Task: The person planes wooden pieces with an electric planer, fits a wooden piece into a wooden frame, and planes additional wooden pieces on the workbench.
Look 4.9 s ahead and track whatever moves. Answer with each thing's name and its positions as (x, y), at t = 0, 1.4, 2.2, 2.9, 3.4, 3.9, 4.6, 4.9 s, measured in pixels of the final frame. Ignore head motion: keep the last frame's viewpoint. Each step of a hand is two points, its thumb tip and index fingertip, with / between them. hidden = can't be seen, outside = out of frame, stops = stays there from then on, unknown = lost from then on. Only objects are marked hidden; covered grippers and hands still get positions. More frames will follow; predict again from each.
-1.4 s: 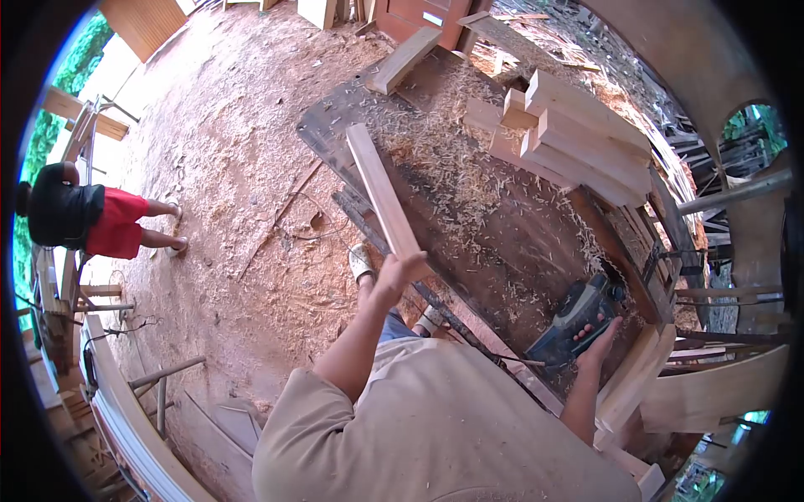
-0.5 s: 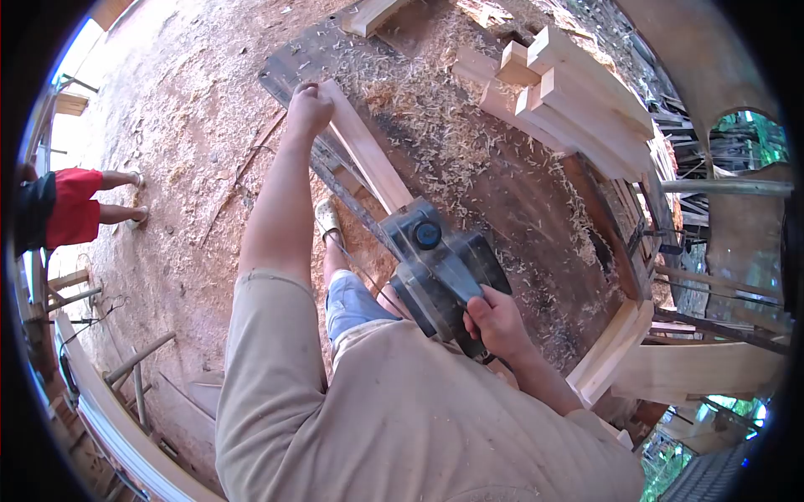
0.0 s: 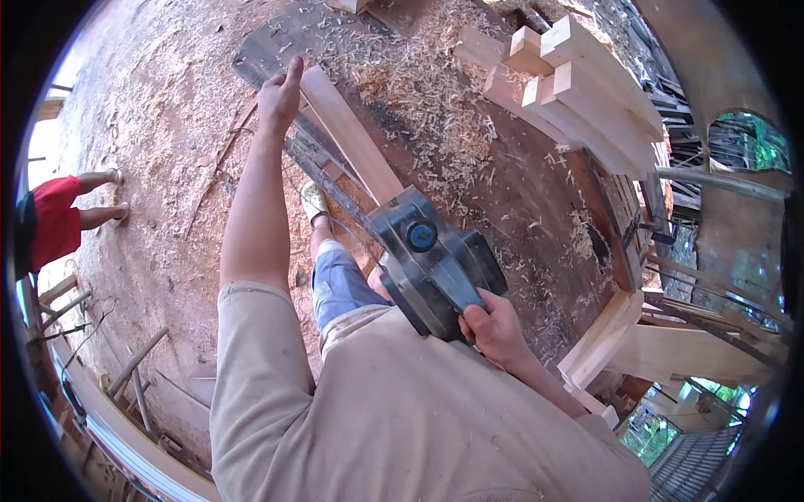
blue-black electric planer: (436, 272) (335, 125) (290, 69) (533, 328) (532, 330) (514, 311) (458, 273) (435, 251)
pale curved wooden piece: (356, 144) hidden (376, 177) (364, 154) (365, 166) (367, 168) (358, 155) (345, 143)
left hand: (300, 56)/(294, 78) (467, 261)/(476, 241) (444, 253)/(435, 243) (396, 164)/(369, 165) (391, 189)/(369, 180) (349, 151)/(323, 153) (303, 100)/(284, 95) (295, 80)/(284, 95)
right hand: (466, 302)/(465, 318) (325, 83)/(342, 130) (278, 18)/(290, 53) (563, 309)/(549, 321) (558, 312)/(542, 321) (547, 317)/(528, 327) (488, 298)/(489, 308) (463, 275)/(470, 289)

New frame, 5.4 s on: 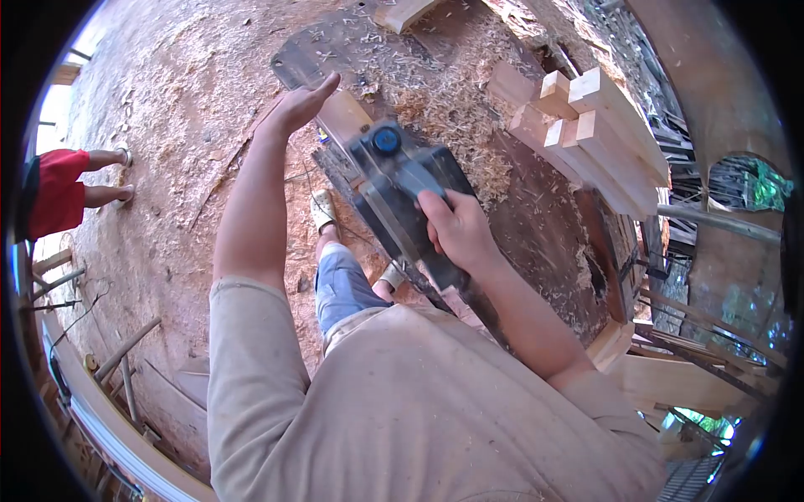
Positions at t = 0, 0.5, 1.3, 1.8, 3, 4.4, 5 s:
blue-black electric planer: (406, 195) (367, 152) (301, 69) (363, 152) (559, 356) (584, 322) (576, 321)
pale curved wooden piece: (352, 123) (433, 232) (391, 188) (312, 83) (369, 156) (617, 134) (628, 124)
left hand: (337, 74)/(314, 94) (416, 241)/(419, 233) (484, 256)/(492, 230) (449, 281)/(428, 273) (434, 191)/(385, 178) (610, 174)/(629, 151) (634, 136)/(624, 119)
right hand: (423, 193)/(425, 219) (361, 115)/(374, 154) (283, 27)/(298, 61) (368, 127)/(366, 155) (593, 367)/(577, 360) (601, 323)/(583, 326) (600, 322)/(584, 319)

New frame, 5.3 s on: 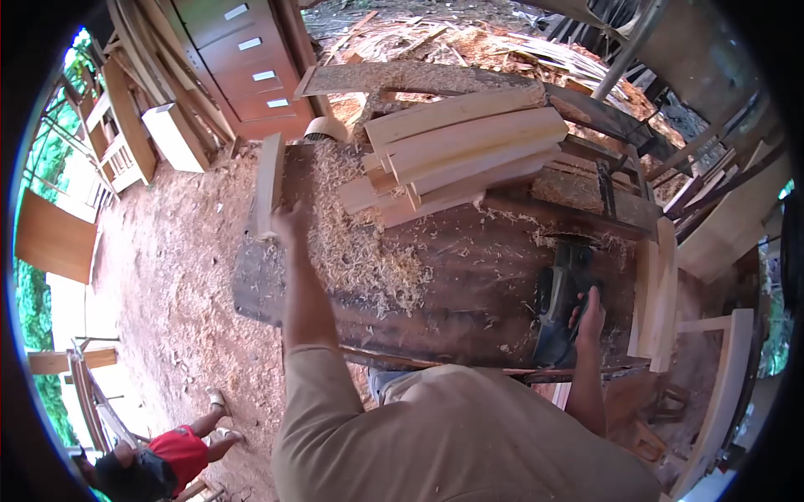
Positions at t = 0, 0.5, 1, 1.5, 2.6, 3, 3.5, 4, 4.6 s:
blue-black electric planer: (562, 301) (564, 299) (560, 302) (553, 330) (412, 374) (350, 358) (312, 337) (284, 324) (472, 357)
pale curved wooden piece: (269, 183) (273, 187) (328, 301) (367, 330) (340, 321) (310, 309) (277, 335) (384, 347) (363, 322)
left hand: (301, 198)/(288, 197) (281, 206)/(277, 211) (344, 322)/(352, 308) (381, 358)/(378, 368) (292, 289)/(295, 301) (284, 288)/(294, 298) (423, 373)/(417, 369) (455, 378)/(448, 352) (332, 398)/(341, 400)
right hand: (595, 283)/(580, 292) (597, 287)/(583, 299) (595, 283)/(579, 291) (575, 297)/(564, 315) (430, 379)/(441, 386) (346, 346)/(365, 357) (293, 317)/(316, 330) (254, 302)/(280, 317) (484, 346)/(496, 353)

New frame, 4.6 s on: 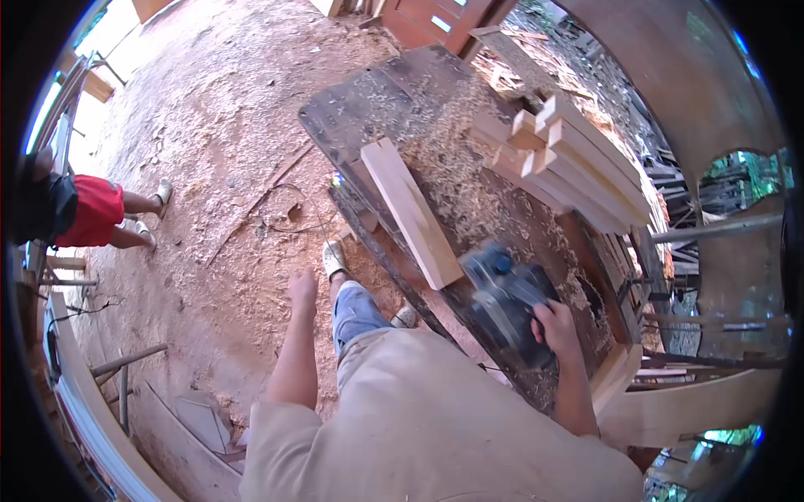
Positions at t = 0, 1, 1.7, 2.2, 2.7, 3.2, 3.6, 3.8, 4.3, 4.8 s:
blue-black electric planer: (513, 304) (509, 333) (466, 293) (431, 212) (412, 180) (408, 172) (393, 141) (393, 141) (374, 114) (424, 193)
pale curved wooden piece: (411, 213) (411, 213) (401, 198) (388, 156) (383, 122) (372, 132) (431, 219) (426, 220) (418, 208) (397, 122)
left hand: (314, 260)/(319, 269) (392, 189)/(380, 207) (374, 122)/(368, 135) (369, 118)/(376, 136) (433, 251)/(427, 242) (345, 101)/(355, 129) (321, 134)/(329, 136) (457, 274)/(468, 253) (468, 281)/(473, 257) (304, 219)/(303, 233)
right hand: (535, 300)/(532, 314) (536, 348)/(522, 358) (483, 318)/(478, 334) (441, 201)/(437, 227) (417, 153)/(417, 189) (413, 145)/(413, 181) (392, 106)/(394, 142) (390, 103)/(391, 141) (372, 70)/(373, 101) (431, 183)/(425, 207)

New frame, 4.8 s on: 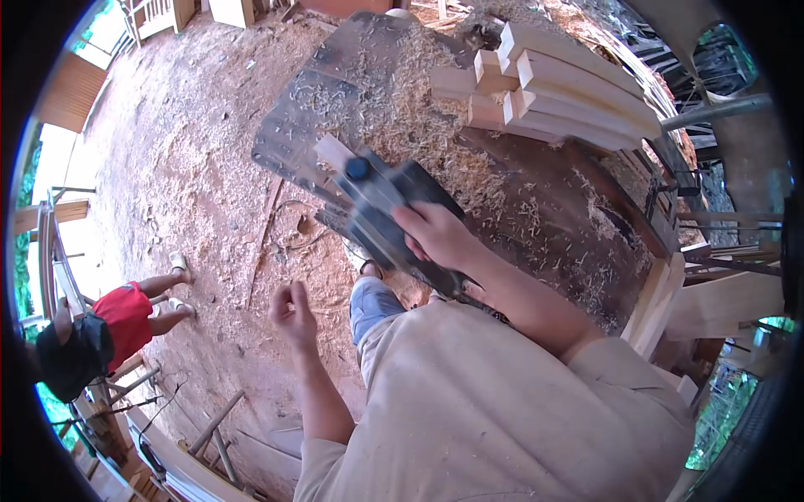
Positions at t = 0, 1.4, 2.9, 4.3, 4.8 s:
blue-black electric planer: (396, 216) (510, 222) (473, 245) (333, 202) (316, 170)
pale curved wooden piece: (334, 153) (329, 241) (349, 195) (295, 150) (381, 234)
left hand: (298, 278)/(304, 290) (330, 246)/(348, 249) (313, 150)/(287, 157) (280, 115)/(291, 135) (297, 173)/(284, 175)
right hand: (397, 205)/(403, 227) (535, 194)/(521, 211) (505, 229)/(491, 246) (332, 179)/(350, 208) (292, 139)/(313, 169)

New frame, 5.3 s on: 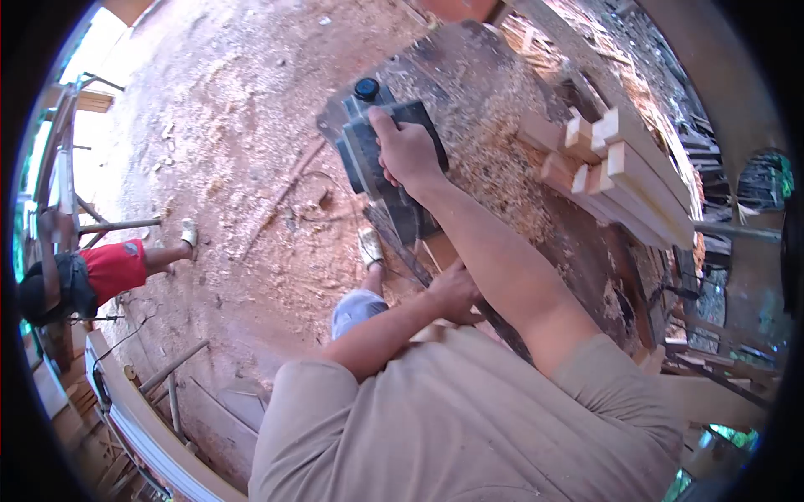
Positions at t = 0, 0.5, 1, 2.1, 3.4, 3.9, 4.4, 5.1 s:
blue-black electric planer: (388, 157) (368, 126) (496, 222) (523, 252) stops
pale curved wooden piece: (440, 251) (431, 229) (412, 202) (412, 202) (381, 111) (338, 133) (320, 74) (360, 115)
left hand: (483, 309)/(498, 283) (479, 305)/(493, 282) (325, 296)/(323, 297) (385, 335)/(371, 324) (383, 112)/(372, 100) (363, 158)/(353, 129) (326, 70)/(306, 60) (380, 148)/(369, 121)
right hand: (371, 109)/(380, 143) (350, 77)/(355, 107) (518, 212)/(507, 219) (555, 236)/(541, 243) (538, 373)/(530, 368) (527, 347)/(534, 349) stops

